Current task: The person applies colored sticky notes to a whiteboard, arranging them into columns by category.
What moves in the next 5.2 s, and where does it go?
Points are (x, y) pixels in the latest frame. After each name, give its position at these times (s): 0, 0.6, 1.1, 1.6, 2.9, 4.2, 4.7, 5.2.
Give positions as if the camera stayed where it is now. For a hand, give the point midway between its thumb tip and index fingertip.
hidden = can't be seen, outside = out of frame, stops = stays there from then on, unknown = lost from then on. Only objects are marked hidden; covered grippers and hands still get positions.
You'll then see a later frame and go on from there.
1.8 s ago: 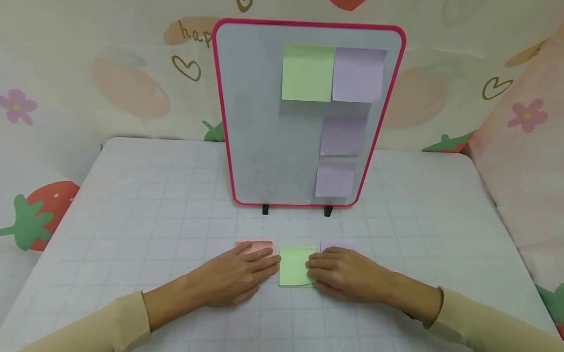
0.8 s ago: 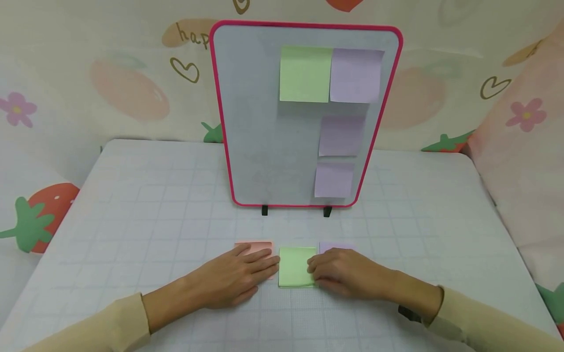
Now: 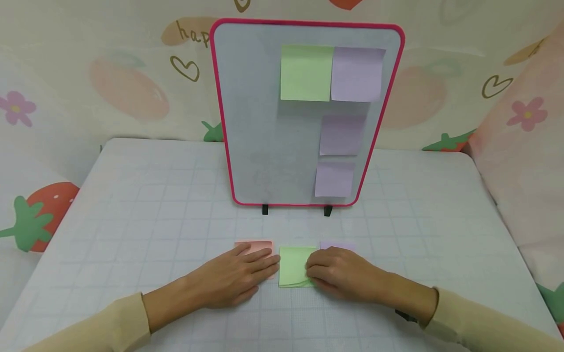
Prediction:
light green sticky note: (298, 265) (298, 264) (297, 263) (298, 261) (299, 245) (288, 207) (289, 170) (291, 144)
right hand: (307, 270) (310, 270) (314, 271) (312, 269) (309, 238) (303, 210) (303, 181) (305, 159)

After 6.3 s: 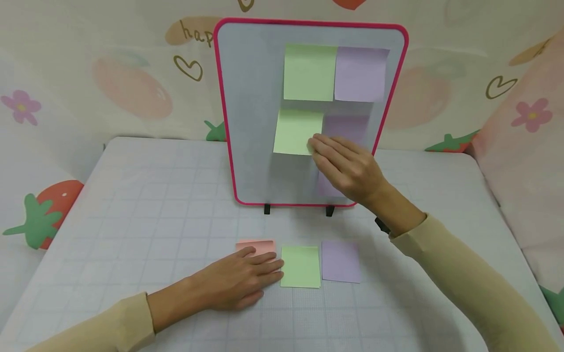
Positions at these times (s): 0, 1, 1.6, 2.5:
left hand: (270, 276) (275, 261) (273, 155) (273, 140)
right hand: (310, 152) (311, 154) (312, 154) (294, 150)

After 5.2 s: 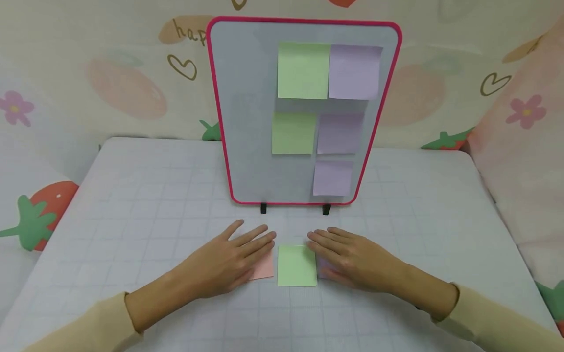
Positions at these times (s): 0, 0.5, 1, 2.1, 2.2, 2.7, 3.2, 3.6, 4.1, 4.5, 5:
light green sticky note: (297, 266) (297, 266) (297, 266) (297, 266) (297, 266) (296, 263) (296, 258) (296, 256) (296, 247) (295, 228) (288, 201)
left hand: (262, 252) (265, 276) (265, 276) (265, 276) (265, 276) (264, 276) (266, 281) (268, 282) stops
right hand: (310, 250) (306, 267) (301, 270) (304, 270) (305, 271) (308, 265) (309, 261) (308, 256) (310, 240) (309, 224) (301, 204)

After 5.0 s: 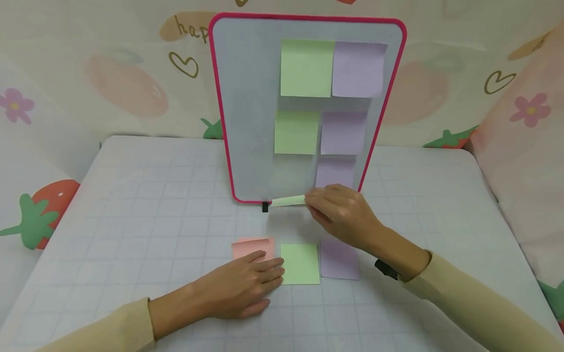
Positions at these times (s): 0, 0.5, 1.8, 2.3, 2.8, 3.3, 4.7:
light green sticky note: (290, 200) (290, 176) (290, 172) (291, 175) (290, 176) (291, 177) (286, 174)
left hand: (273, 283) (273, 282) (273, 281) (272, 281) (268, 246) (261, 185) (263, 184)
right hand: (304, 203) (303, 184) (303, 180) (301, 182) (300, 186) (300, 188) (283, 194)

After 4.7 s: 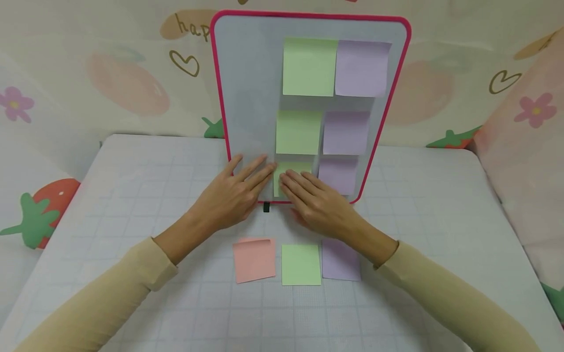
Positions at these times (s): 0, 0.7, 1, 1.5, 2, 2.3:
left hand: (264, 184) (261, 183) (263, 186) (268, 187) (255, 186) (242, 201)
right hand: (284, 195) (297, 184) (303, 184) (300, 184) (303, 186) (292, 206)

